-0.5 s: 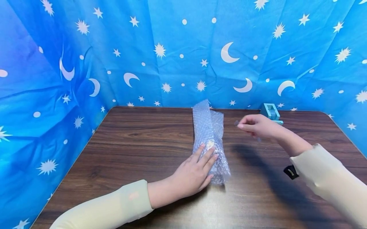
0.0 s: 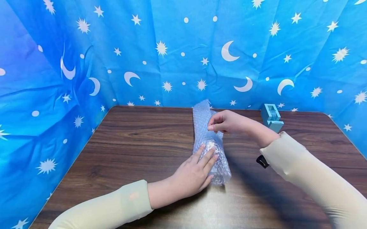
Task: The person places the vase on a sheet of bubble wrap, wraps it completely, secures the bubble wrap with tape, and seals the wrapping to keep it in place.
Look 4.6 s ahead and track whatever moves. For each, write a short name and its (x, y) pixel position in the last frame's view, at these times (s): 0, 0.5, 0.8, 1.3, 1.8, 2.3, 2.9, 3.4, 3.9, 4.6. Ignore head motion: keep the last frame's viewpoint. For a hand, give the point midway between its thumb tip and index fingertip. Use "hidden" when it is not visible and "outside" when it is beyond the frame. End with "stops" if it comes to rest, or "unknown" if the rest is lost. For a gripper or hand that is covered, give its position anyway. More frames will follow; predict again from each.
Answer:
strip of clear tape: (207, 129) (199, 138) (198, 137) (202, 136) (205, 136) (208, 137) (212, 137) (213, 137) (213, 138) hidden
left hand: (207, 165) (206, 167) (207, 163) (211, 160) (211, 161) (209, 161) (210, 161) (209, 161) (208, 160) (193, 142)
right hand: (201, 129) (192, 139) (190, 137) (195, 133) (198, 133) (207, 135) (210, 135) (213, 137) (214, 139) (212, 143)

